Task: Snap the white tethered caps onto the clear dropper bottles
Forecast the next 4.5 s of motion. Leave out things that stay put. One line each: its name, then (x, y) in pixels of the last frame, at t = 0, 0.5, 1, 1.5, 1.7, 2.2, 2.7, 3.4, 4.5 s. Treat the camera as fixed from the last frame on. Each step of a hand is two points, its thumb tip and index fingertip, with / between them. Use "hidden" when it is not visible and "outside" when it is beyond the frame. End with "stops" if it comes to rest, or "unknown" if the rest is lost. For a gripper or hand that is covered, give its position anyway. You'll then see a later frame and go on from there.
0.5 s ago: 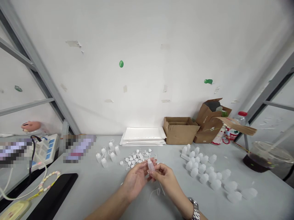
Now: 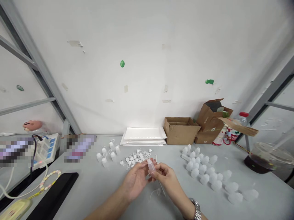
left hand: (147, 163)/(153, 161) (150, 161)/(154, 162) (153, 164)/(155, 161) (148, 159)/(154, 162) (148, 159)/(154, 160) (148, 162)/(154, 159) (148, 163)/(153, 159) (148, 165)/(154, 157) (140, 155)/(141, 154)
right hand: (150, 171)/(152, 172) (149, 172)/(152, 175) (149, 171)/(151, 173) (150, 170)/(146, 179) (150, 169)/(148, 175) (150, 171)/(152, 172) (151, 169)/(150, 171) (152, 171)/(154, 172) (150, 174)/(151, 174)

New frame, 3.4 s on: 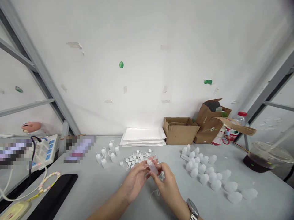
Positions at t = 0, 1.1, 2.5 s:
left hand: (148, 165)/(154, 158) (140, 156)/(141, 154) (149, 163)/(153, 161)

